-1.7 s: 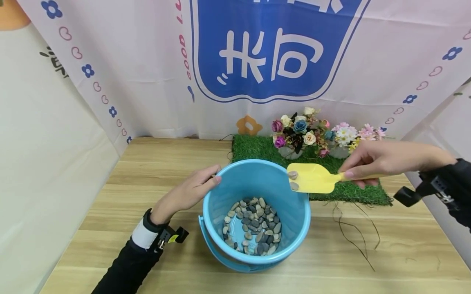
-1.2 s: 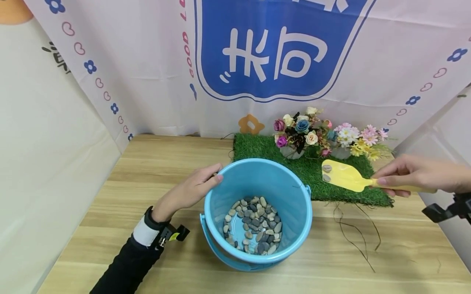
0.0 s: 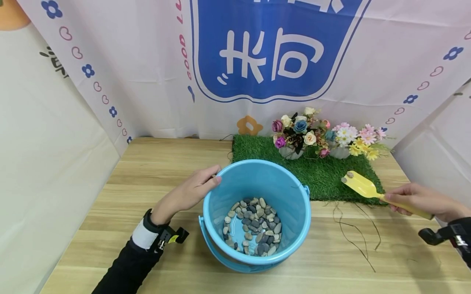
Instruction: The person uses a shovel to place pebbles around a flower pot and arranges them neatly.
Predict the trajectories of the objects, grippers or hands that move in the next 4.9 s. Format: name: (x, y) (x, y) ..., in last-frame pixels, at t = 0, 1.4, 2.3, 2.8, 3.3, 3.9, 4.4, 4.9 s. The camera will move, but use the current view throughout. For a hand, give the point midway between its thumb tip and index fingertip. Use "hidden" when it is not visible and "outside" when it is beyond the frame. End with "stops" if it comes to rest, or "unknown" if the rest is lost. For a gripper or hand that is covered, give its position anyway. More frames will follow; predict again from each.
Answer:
yellow toy shovel: (369, 189) (360, 186) (358, 180) (360, 182) (360, 178) (334, 164) (305, 170) (277, 180)
right hand: (379, 201) (362, 196) (360, 186) (364, 188) (370, 187) (351, 170) (321, 175) (290, 181)

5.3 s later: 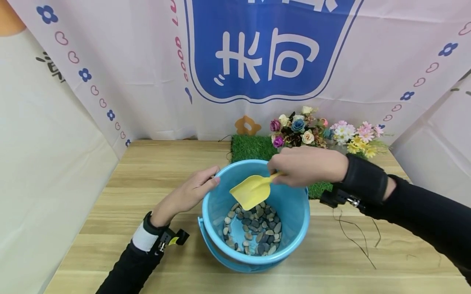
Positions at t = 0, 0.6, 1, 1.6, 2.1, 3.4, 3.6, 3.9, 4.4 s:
yellow toy shovel: (259, 187) (253, 192) (254, 199) (257, 203) (253, 212) (251, 227) stops
right hand: (270, 183) (257, 184) (255, 185) (252, 188) (250, 198) (257, 212) stops

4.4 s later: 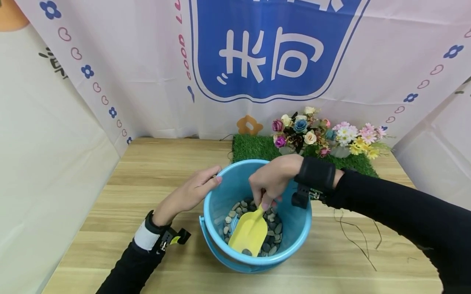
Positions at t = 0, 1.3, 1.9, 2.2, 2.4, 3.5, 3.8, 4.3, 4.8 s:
yellow toy shovel: (253, 224) (258, 219) (271, 211) (281, 201) (289, 194) (340, 162) (348, 165) (353, 172) (354, 174)
dark gray pebble: (247, 252) (251, 245) (258, 234) (264, 222) (269, 212) (316, 164) (324, 164) (330, 169) (332, 170)
right hand: (259, 209) (272, 201) (289, 195) (298, 190) (306, 185) (360, 165) (365, 169) (367, 178) (361, 180)

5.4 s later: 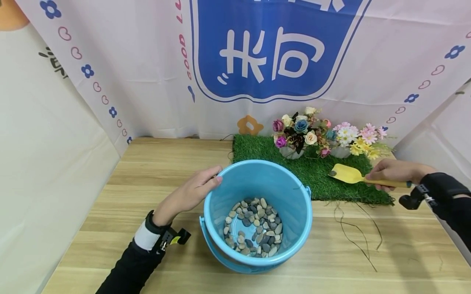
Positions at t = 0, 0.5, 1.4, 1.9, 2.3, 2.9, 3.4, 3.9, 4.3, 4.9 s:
yellow toy shovel: (355, 176) (353, 173) (350, 168) (335, 161) (308, 162) (276, 177) (260, 186) (252, 199) (247, 206) (248, 216)
right hand: (360, 182) (359, 179) (364, 175) (351, 167) (323, 166) (288, 174) (272, 180) (258, 189) (249, 196) (250, 206)

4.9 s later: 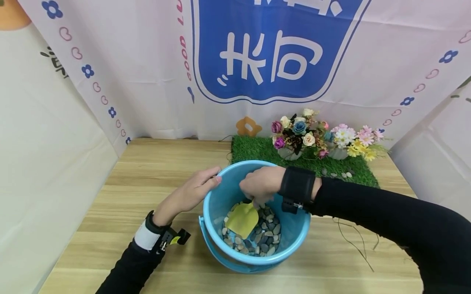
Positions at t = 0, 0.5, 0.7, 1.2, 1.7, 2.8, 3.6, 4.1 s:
yellow toy shovel: (247, 216) (249, 220) (249, 221) (250, 224) (250, 226) (250, 226) (247, 212) (251, 215)

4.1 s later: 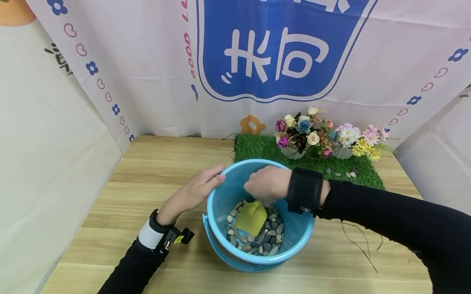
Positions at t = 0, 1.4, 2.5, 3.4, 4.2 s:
yellow toy shovel: (255, 214) (255, 226) (261, 221) (270, 214) (294, 197)
white and gray pebble pair: hidden (244, 247) (247, 245) (249, 233) (268, 205)
right hand: (252, 200) (263, 211) (273, 202) (286, 195) (310, 189)

